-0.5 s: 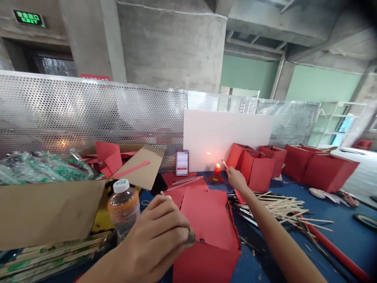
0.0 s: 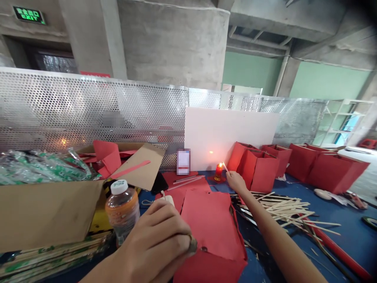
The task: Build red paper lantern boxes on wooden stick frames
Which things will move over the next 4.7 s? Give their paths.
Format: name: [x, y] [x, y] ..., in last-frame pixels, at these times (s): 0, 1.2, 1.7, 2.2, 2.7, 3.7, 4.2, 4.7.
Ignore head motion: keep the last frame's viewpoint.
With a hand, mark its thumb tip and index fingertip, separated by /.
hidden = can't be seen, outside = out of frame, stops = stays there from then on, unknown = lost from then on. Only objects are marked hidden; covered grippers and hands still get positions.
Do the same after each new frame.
small dark round piece: [192, 245] [193, 246] [192, 245] [192, 245] [194, 250] stops
left hand: [186, 240]/[194, 255] [190, 238]/[196, 253] [191, 239]/[194, 254] [190, 241]/[192, 255] [193, 246]/[194, 258] unknown

